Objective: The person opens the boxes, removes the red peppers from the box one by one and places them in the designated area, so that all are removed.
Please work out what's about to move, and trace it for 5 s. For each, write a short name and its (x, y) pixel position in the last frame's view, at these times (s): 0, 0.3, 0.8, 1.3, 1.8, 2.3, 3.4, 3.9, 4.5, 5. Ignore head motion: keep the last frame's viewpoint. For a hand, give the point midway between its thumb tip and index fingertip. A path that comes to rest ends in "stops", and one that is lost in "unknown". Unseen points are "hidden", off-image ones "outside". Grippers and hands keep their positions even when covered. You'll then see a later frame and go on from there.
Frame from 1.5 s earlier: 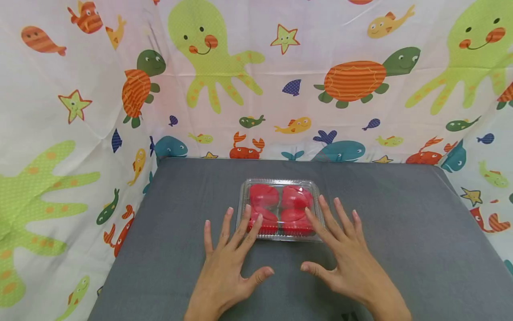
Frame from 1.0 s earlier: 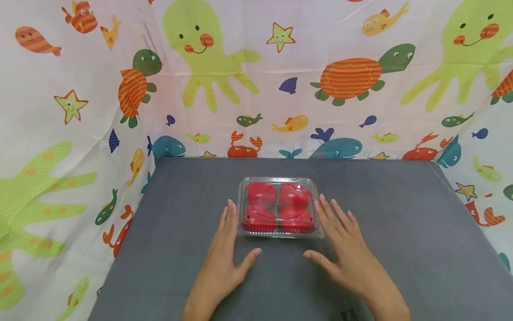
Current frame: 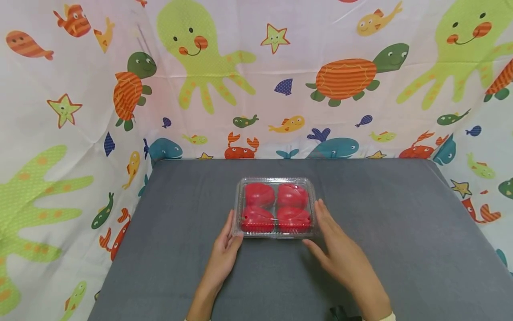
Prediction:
clear plastic clamshell box: (276, 207) (276, 207) (275, 208) (276, 208) (275, 208) (273, 206) (273, 202) (274, 203) (274, 198) (274, 195)
right hand: (310, 223) (308, 222) (308, 221) (308, 221) (309, 220) (310, 217) (315, 202) (318, 187) (320, 174) (319, 166)

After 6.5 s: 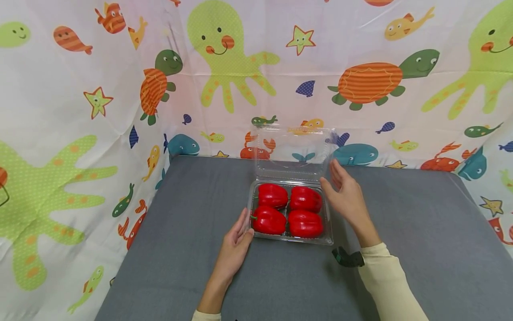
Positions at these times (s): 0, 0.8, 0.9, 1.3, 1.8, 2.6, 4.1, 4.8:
right hand: (328, 170) (323, 171) (323, 172) (322, 176) (314, 190) (305, 221) stops

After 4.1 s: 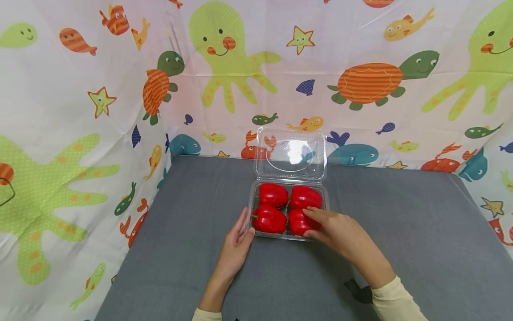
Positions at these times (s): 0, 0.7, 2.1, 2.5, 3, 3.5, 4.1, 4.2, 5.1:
red bell pepper: (305, 223) (306, 222) (307, 215) (314, 207) (326, 200) (335, 195) (343, 193) (345, 193) (350, 195)
right hand: (306, 224) (303, 223) (310, 211) (318, 204) (327, 197) (337, 192) (347, 190) (348, 190) (351, 193)

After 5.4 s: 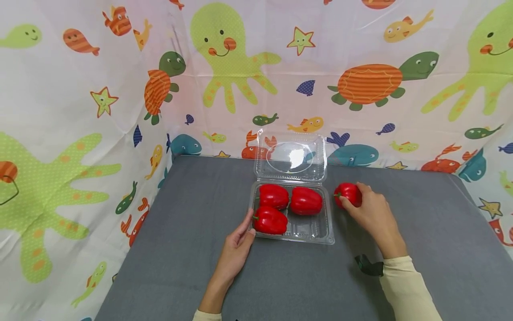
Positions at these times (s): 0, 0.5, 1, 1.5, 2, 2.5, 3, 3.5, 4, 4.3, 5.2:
right hand: (351, 193) (350, 193) (350, 191) (344, 185) (331, 186) (316, 192) (306, 197) stops

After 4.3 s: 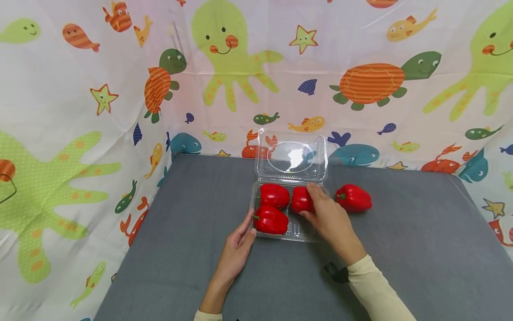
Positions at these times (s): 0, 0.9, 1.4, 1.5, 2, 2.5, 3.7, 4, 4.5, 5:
red bell pepper: (307, 201) (308, 199) (308, 198) (307, 198) (309, 197) (313, 191) (340, 183) (350, 182) (366, 181) (378, 183)
right hand: (306, 200) (306, 198) (306, 198) (306, 198) (307, 196) (313, 192) (342, 182) (353, 181) (367, 180) (381, 181)

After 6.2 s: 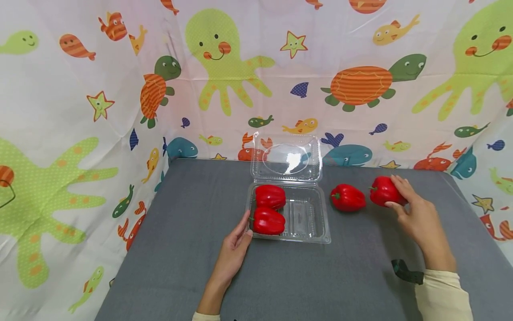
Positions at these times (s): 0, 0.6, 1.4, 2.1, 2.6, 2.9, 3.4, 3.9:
right hand: (388, 190) (388, 195) (387, 197) (392, 199) (381, 186) (364, 181) (330, 183) (296, 192)

